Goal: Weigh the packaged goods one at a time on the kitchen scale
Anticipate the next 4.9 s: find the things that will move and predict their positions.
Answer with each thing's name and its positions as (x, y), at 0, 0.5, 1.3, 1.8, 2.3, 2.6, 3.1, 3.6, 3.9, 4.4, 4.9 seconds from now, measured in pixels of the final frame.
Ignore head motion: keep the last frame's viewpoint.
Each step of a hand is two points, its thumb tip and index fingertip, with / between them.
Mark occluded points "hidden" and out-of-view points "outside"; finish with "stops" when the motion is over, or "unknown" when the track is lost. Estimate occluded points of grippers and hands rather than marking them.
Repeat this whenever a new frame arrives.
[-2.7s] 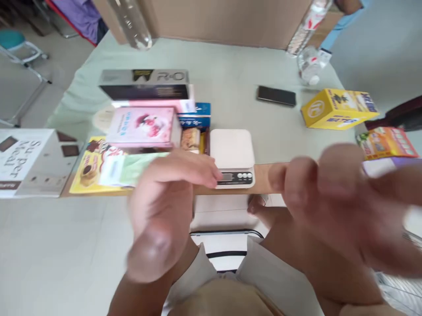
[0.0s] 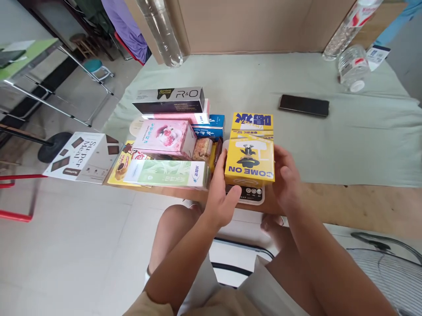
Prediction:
yellow COME ON box: (251, 149) (276, 146) (70, 173) (92, 172) (115, 163) (116, 159) (113, 156) stops
purple tissue pack: outside outside outside outside outside outside outside outside outside outside (352, 160)
left hand: (237, 185)/(225, 149) (261, 261)/(224, 158) (46, 196)/(49, 201) (51, 190)/(75, 185) (64, 176)/(79, 179) (68, 176)/(79, 180) (53, 184)/(62, 187) (290, 236)/(285, 218) outside outside (345, 222)/(335, 178)
right hand: (281, 167)/(269, 147) (303, 182)/(276, 148) (5, 228)/(45, 185) (43, 218)/(60, 199) (185, 116)/(173, 78) (194, 123)/(190, 106) (197, 86)/(205, 93) (368, 176)/(366, 206) outside unknown

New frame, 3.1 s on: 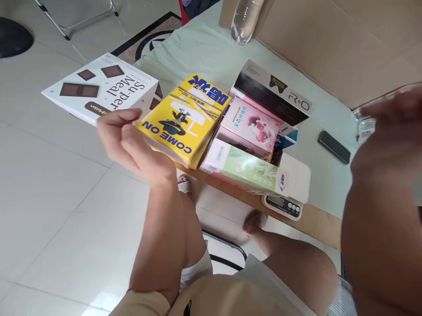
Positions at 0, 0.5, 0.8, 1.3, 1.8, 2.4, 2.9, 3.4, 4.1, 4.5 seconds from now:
purple tissue pack: (409, 266) (409, 266) (409, 266) outside (386, 205) (306, 175) (321, 178) (403, 194) (272, 113) (269, 101)
left hand: (128, 122)/(138, 132) (412, 265)/(390, 247) outside outside (406, 256)/(413, 224) (342, 207)/(312, 166) (367, 230)/(349, 178) (405, 272)/(404, 203) (280, 164)/(272, 143) (306, 179)/(306, 173)
right hand: (405, 113)/(372, 115) (398, 223)/(381, 241) outside unknown

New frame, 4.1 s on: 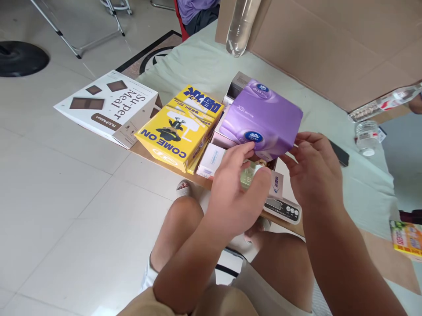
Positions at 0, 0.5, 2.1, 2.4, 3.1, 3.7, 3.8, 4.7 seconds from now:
purple tissue pack: (262, 118) (259, 108) stops
orange box: (407, 239) (407, 239) outside outside (325, 178) (332, 176) stops
left hand: (267, 166)/(260, 147) (288, 179)/(289, 173) outside outside/(417, 203) (317, 181)/(299, 161) (320, 191)/(316, 164) (321, 193)/(315, 164) (343, 198)/(323, 168)
right hand: (297, 139)/(294, 139) (367, 181)/(347, 177) unknown

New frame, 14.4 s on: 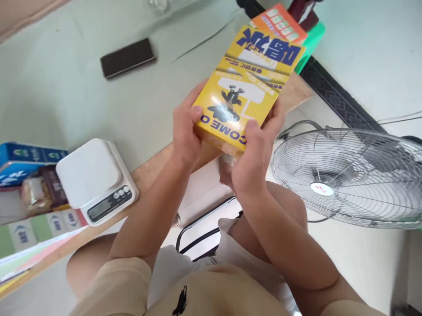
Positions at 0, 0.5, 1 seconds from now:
yellow COME ON box: (247, 86) (304, 69) (300, 63)
left hand: (201, 105)/(221, 89) (267, 66)/(263, 72) (254, 63)/(258, 66)

